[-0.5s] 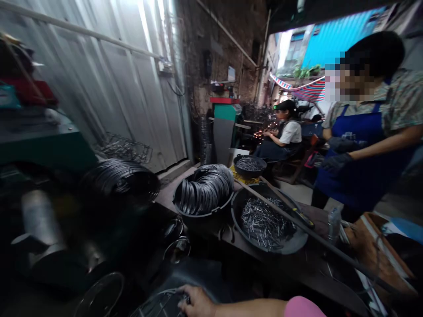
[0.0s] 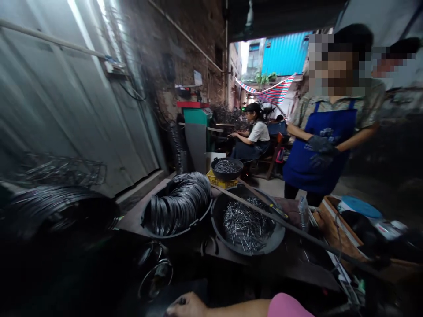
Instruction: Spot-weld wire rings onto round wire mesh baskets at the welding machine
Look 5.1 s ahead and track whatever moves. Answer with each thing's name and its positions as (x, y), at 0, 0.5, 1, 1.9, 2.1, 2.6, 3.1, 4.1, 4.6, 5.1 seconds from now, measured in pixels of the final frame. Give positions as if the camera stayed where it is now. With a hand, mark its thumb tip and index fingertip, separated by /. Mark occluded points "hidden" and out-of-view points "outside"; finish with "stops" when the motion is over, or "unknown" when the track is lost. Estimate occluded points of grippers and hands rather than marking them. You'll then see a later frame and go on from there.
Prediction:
right hand: (165, 316)/(165, 316) outside outside outside outside outside (163, 284)/(164, 279) (173, 315)/(172, 311) (187, 312)/(179, 310) (190, 308)/(185, 310)

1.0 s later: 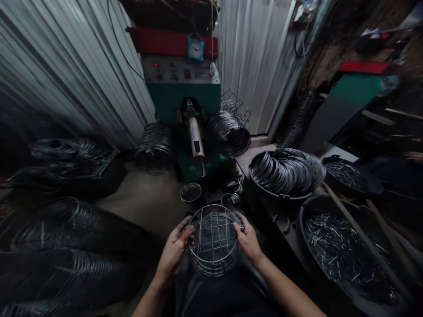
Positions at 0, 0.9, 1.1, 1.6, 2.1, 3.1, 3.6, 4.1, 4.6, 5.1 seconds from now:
round wire mesh basket: (215, 247) (215, 244) (215, 243) (214, 243) (215, 243) (221, 235) (214, 232) (205, 228) (213, 197) (210, 199)
steel wire ring: (213, 233) (215, 239) (215, 239) (213, 241) (215, 242) hidden hidden hidden hidden hidden
left hand: (195, 227)/(191, 218) (196, 236)/(196, 227) (199, 243)/(194, 226) (206, 260)/(192, 228) (198, 230)/(191, 215) (207, 230)/(209, 225) unknown
right hand: (234, 222)/(232, 214) (233, 227)/(230, 220) (233, 228)/(230, 221) (233, 232)/(230, 221) (248, 212)/(248, 210) (245, 232)/(243, 229) (247, 240)/(244, 233) (251, 241)/(249, 238) (225, 209)/(226, 199) (216, 200)/(211, 199)

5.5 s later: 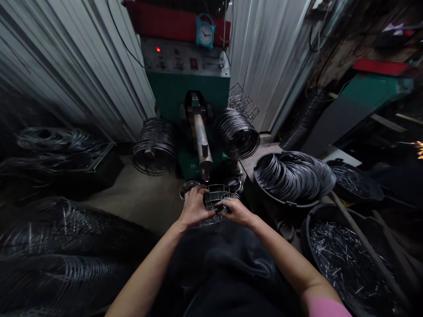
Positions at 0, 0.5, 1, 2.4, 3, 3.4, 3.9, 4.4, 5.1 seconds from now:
round wire mesh basket: (215, 204) (212, 201) (206, 197) (203, 187) (203, 188) (206, 203) (215, 203) (213, 210) (210, 210)
left hand: (212, 210)/(209, 192) (207, 206)/(205, 189) (204, 196)/(200, 182) (196, 189)/(186, 172) (197, 194)/(186, 180) (200, 211)/(188, 190) (212, 210)/(208, 193) (213, 214)/(211, 198) (209, 212)/(207, 196)
right hand: (219, 213)/(214, 207) (216, 208)/(211, 206) (211, 196)/(206, 196) (230, 204)/(232, 203) (244, 215)/(244, 213) (248, 213)/(248, 210) (233, 213)/(230, 206) (224, 210)/(218, 206) (218, 212)/(212, 209)

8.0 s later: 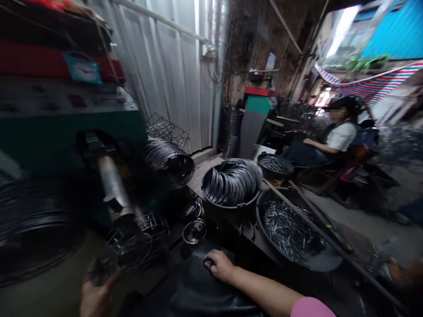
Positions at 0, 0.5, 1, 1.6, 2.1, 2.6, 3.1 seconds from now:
round wire mesh basket: (135, 244) (154, 266) (161, 255) (151, 253) (143, 253) (142, 245) (136, 238)
left hand: (124, 264)/(103, 255) (152, 281)/(137, 254) (151, 270)/(144, 248) (143, 266)/(136, 245) (139, 254)/(132, 236) (137, 241)/(126, 229) (134, 237)/(112, 225)
right hand: (207, 266)/(202, 265) (178, 274)/(173, 261) (168, 258)/(156, 259) (162, 257)/(149, 262) (159, 245)/(144, 250) (158, 240)/(158, 230) (187, 239)/(189, 242)

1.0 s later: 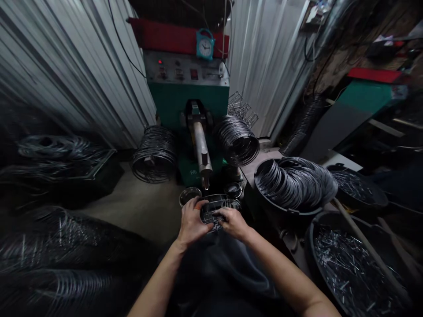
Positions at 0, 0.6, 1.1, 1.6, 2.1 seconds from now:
round wire mesh basket: (215, 215) (209, 209) (204, 206) (205, 199) (202, 193)
left hand: (207, 221)/(207, 203) (202, 215)/(202, 198) (202, 205)/(201, 189) (202, 195)/(198, 182) (202, 191)/(192, 175)
right hand: (220, 220)/(212, 216) (215, 217)/(207, 215) (215, 206)/(205, 204) (216, 202)/(218, 195) (237, 215)/(236, 218)

